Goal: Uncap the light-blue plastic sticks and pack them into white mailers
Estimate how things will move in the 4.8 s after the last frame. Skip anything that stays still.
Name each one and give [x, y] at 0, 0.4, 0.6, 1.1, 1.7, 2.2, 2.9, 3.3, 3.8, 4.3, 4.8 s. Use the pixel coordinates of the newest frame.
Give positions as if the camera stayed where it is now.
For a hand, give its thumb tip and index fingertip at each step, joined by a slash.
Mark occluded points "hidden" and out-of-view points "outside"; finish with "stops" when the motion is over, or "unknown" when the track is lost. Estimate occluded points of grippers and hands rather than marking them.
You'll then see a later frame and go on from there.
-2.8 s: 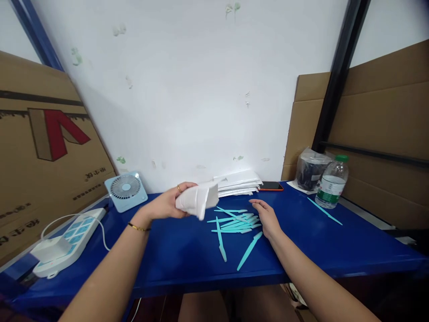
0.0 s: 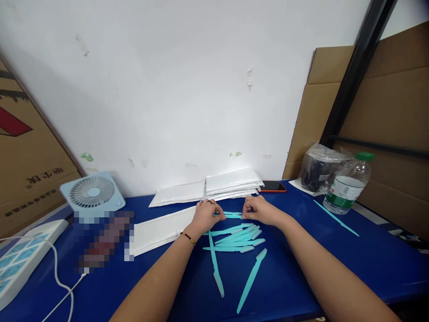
light-blue plastic stick: [215, 263] [215, 263] [215, 263] [215, 263] [215, 263] [215, 263] [228, 222] [231, 221] hidden hidden hidden
light-blue plastic stick: [225, 232] [225, 232] [225, 232] [228, 230] [231, 220] [231, 221] hidden hidden hidden hidden hidden
light-blue plastic stick: hidden hidden hidden hidden [237, 238] [237, 238] [237, 238] [237, 238] [237, 238] [239, 238] [234, 227]
left hand: [225, 218]/[222, 217] [226, 224]/[222, 218] [229, 228]/[223, 230] [225, 235]/[220, 232] [231, 229]/[226, 225] [219, 226]/[222, 222] [216, 221]/[216, 223] [222, 223]/[219, 221] [228, 228]/[223, 232] [233, 240]/[227, 236] [228, 226]/[227, 210]
right hand: [243, 217]/[247, 217] [247, 221]/[249, 219] [245, 227]/[248, 224] [243, 223]/[245, 220] [254, 229]/[253, 223] [258, 215]/[260, 213] [246, 227]/[247, 225] [259, 228]/[257, 223] [254, 226]/[255, 224] [253, 236]/[254, 232] [263, 230]/[262, 225]

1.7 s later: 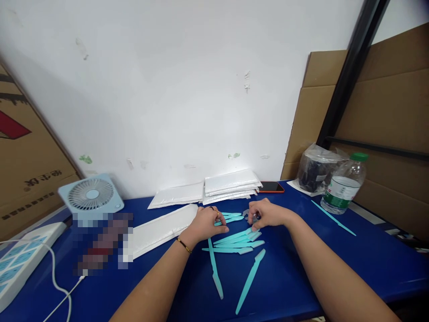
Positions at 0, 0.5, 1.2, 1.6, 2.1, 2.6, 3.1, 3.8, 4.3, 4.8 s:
light-blue plastic stick: [214, 264] [214, 264] [227, 223] [229, 222] hidden hidden hidden hidden hidden hidden
light-blue plastic stick: [239, 245] [239, 245] [239, 245] [239, 245] [239, 245] [239, 245] [239, 245] [239, 245] [240, 244] [229, 228]
light-blue plastic stick: hidden [243, 243] [243, 243] [243, 243] [243, 243] [243, 243] [243, 243] [233, 222] hidden hidden
left hand: [230, 231]/[224, 226] [218, 227]/[221, 223] [215, 223]/[215, 224] [220, 224]/[218, 222] [227, 229]/[222, 233] [232, 241]/[226, 237] [226, 227]/[226, 211] [225, 226]/[223, 227] [234, 250]/[230, 246] [225, 240]/[220, 229]
right hand: [252, 229]/[252, 224] [257, 216]/[258, 214] [244, 228]/[246, 226] [257, 229]/[256, 223] [253, 226]/[253, 225] [252, 237]/[253, 232] [262, 231]/[260, 225] [253, 224]/[254, 223] [258, 250]/[258, 243] [256, 220]/[259, 220]

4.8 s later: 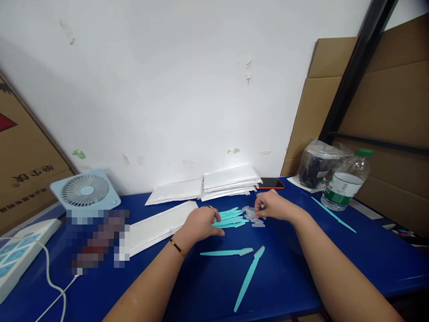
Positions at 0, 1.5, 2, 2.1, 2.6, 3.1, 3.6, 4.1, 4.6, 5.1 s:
light-blue plastic stick: [249, 278] [248, 263] [235, 245] [229, 247] stops
clear plastic cap: [259, 252] [244, 234] [258, 234] stops
left hand: [224, 237]/[219, 226] [246, 253]/[236, 252] [233, 244]/[230, 237] [234, 235]/[229, 221] [239, 232]/[231, 217] [227, 222]/[225, 210] [229, 221]/[226, 210] [230, 221]/[228, 207] [229, 224]/[223, 215] [231, 224]/[226, 213]
right hand: [256, 217]/[258, 217] [253, 241]/[244, 231] [262, 232]/[259, 228] [257, 216]/[255, 216] [253, 207]/[249, 209] [250, 211]/[245, 209] [249, 203]/[247, 203] [243, 203]/[241, 204] [248, 206]/[246, 206] [243, 204]/[239, 205]

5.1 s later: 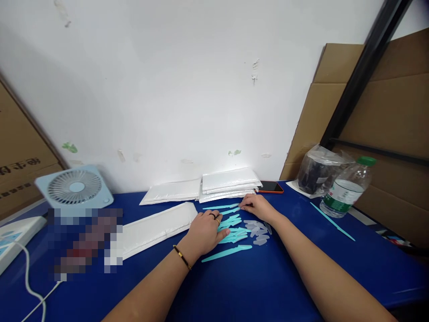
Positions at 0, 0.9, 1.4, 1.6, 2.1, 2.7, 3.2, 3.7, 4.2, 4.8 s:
left hand: [231, 229]/[225, 217] [220, 220]/[218, 224] [215, 209]/[213, 217] [213, 209]/[212, 217] [214, 211]/[211, 218] [223, 224]/[219, 221] [216, 214]/[216, 218] [217, 211]/[214, 217] [216, 212]/[214, 218] [220, 211]/[217, 216]
right hand: [242, 208]/[238, 208] [248, 217]/[249, 216] [247, 209]/[245, 209] [247, 207]/[243, 209] [246, 207]/[242, 209] [246, 207]/[244, 207] [249, 215]/[250, 215] [244, 208]/[243, 207] [243, 208]/[243, 207] [240, 212]/[239, 209]

